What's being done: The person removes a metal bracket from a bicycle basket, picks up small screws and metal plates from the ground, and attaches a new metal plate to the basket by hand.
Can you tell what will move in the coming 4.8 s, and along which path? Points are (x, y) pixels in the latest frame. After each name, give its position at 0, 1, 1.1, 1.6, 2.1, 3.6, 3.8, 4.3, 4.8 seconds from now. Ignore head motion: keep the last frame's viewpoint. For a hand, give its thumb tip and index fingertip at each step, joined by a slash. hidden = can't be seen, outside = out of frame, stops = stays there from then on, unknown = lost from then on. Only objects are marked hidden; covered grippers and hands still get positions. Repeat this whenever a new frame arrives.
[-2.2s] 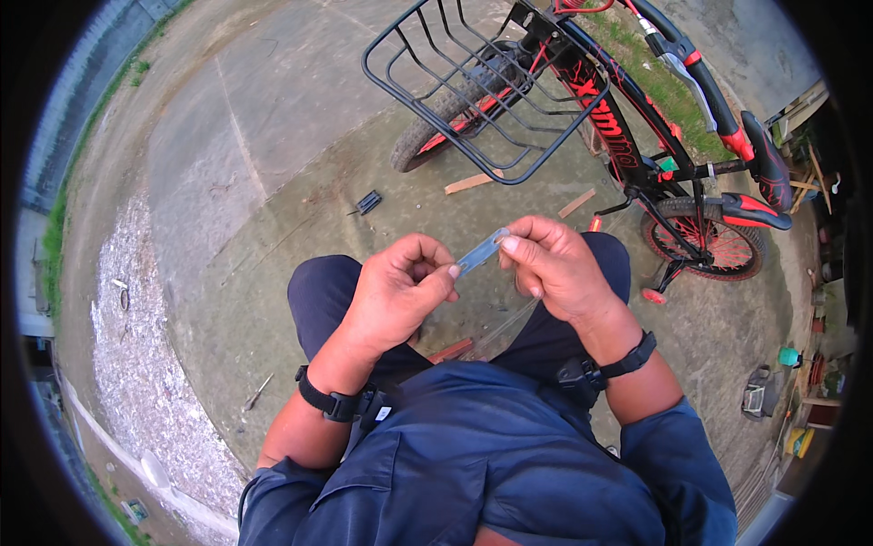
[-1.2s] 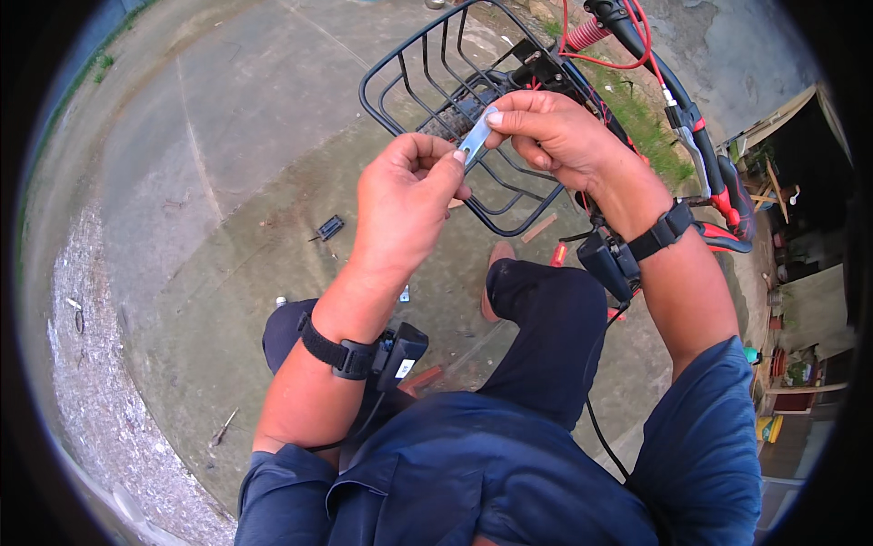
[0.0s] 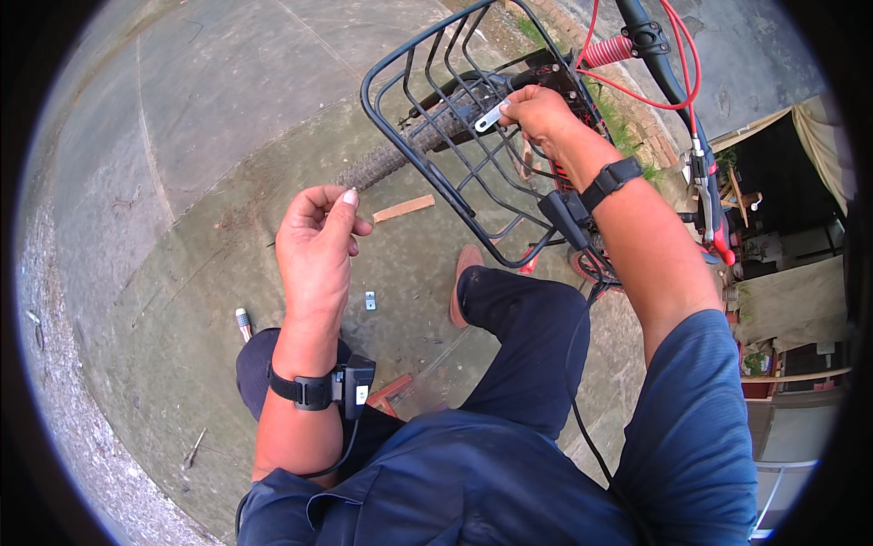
silver slotted metal plate: (491, 117) (490, 116) (492, 117) (489, 116) (489, 117) (481, 271) (478, 287) (449, 285) (504, 126)
small metal screw: (353, 188) (356, 189) (357, 189) (356, 189) (359, 191) (449, 295) (453, 307) (434, 303) (484, 160)
left hand: (351, 194)/(349, 196) (352, 196)/(352, 197) (352, 195)/(352, 196) (353, 196)/(352, 198) (357, 197)/(355, 199) (447, 317)/(442, 298) (448, 321)/(440, 299) (428, 310)/(423, 296) (480, 164)/(473, 160)
right hand: (501, 107)/(504, 107) (500, 109)/(506, 105) (500, 110)/(507, 105) (493, 114)/(506, 105) (492, 113)/(504, 106) (517, 254)/(507, 250) (512, 274)/(504, 270) (533, 276)/(518, 272) (531, 188)/(518, 187)

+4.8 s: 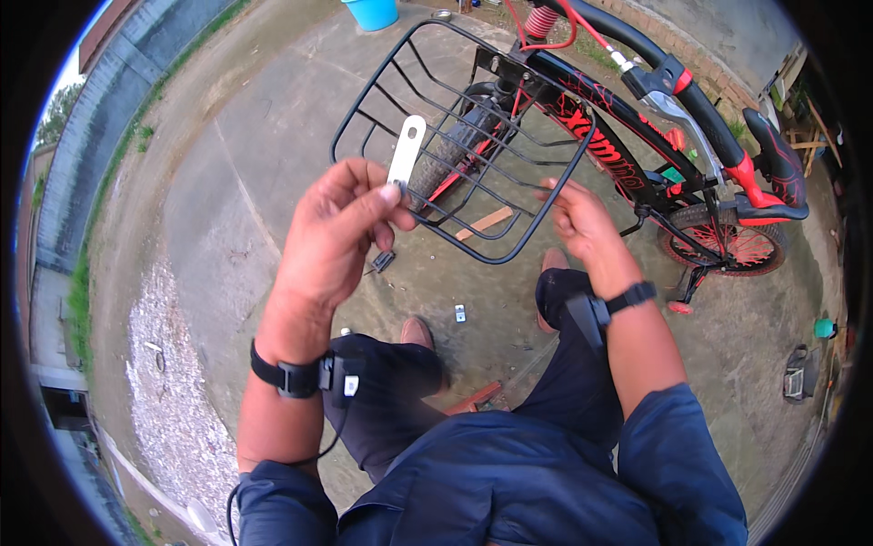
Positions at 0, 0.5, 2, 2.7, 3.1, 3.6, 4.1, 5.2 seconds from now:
silver slotted metal plate: (406, 152) (448, 114) (460, 120) (452, 123) (448, 122) (440, 155) (426, 152) (406, 135)
small metal screw: (398, 184) hidden hidden hidden hidden hidden hidden (379, 154)
left hand: (390, 190)/(392, 187) (437, 119)/(437, 120) (449, 127)/(447, 126) (439, 132)/(435, 132) (429, 134)/(428, 133) (413, 175)/(415, 163) (392, 176)/(398, 167) (378, 157)/(379, 151)
right hand: (552, 181)/(543, 182) (485, 150)/(469, 147) (452, 144)/(442, 149) (464, 141)/(450, 139) (469, 138)/(452, 134) (468, 135)/(450, 134) (464, 139)/(446, 135) (470, 131)/(451, 129)

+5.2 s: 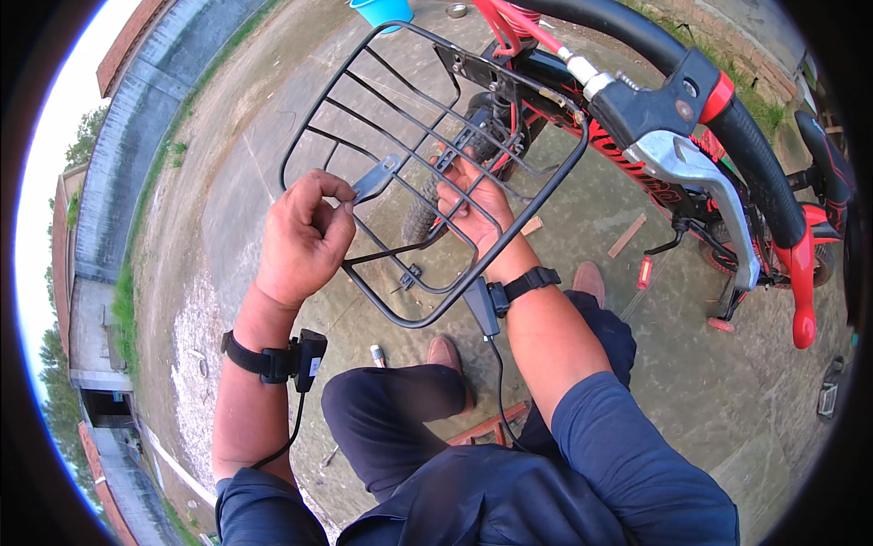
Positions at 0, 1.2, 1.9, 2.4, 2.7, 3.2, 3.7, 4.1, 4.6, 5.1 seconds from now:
silver slotted metal plate: (375, 179) (383, 176) (387, 176) (401, 169) (448, 136) (455, 146) stops
left hand: (347, 208)/(344, 202) (349, 211)/(350, 204) (358, 211)/(357, 203) (380, 194)/(376, 188) (425, 154)/(425, 152) (434, 164)/(435, 162) (442, 165)/(442, 163) (438, 160)/(436, 157) (437, 162)/(431, 160) (436, 157)/(429, 148)
right hand: (469, 150)/(446, 151) (464, 155)/(442, 148) (460, 156)/(441, 154) (461, 155)/(443, 155) (457, 156)/(436, 165) (457, 156)/(447, 169) stops

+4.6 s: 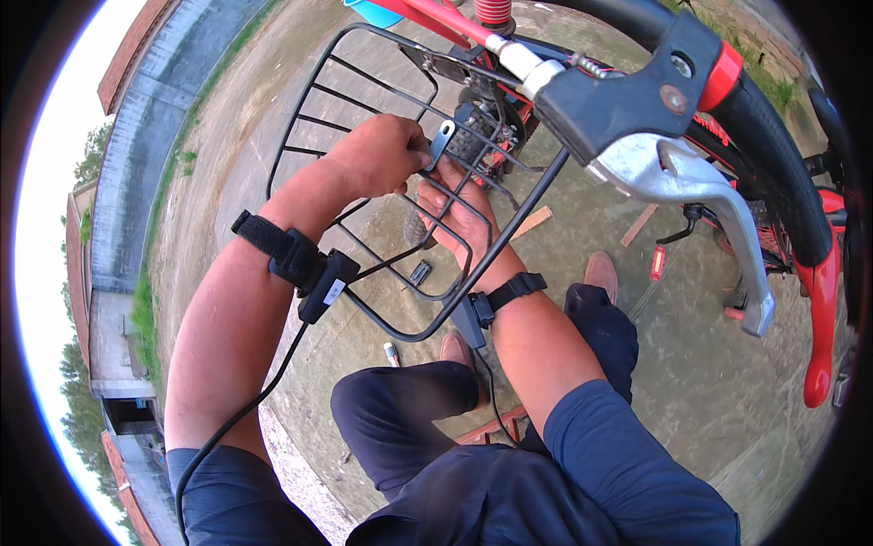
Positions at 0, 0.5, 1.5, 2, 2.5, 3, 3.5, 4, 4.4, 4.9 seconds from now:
right hand: (445, 153)/(436, 167) (446, 156)/(436, 168) (448, 161)/(433, 165) (450, 157)/(436, 164) (452, 160)/(438, 166) (465, 162)/(456, 166) (446, 172)/(440, 154) (456, 156)/(448, 153) (465, 149)/(461, 140) (462, 137)/(453, 131)

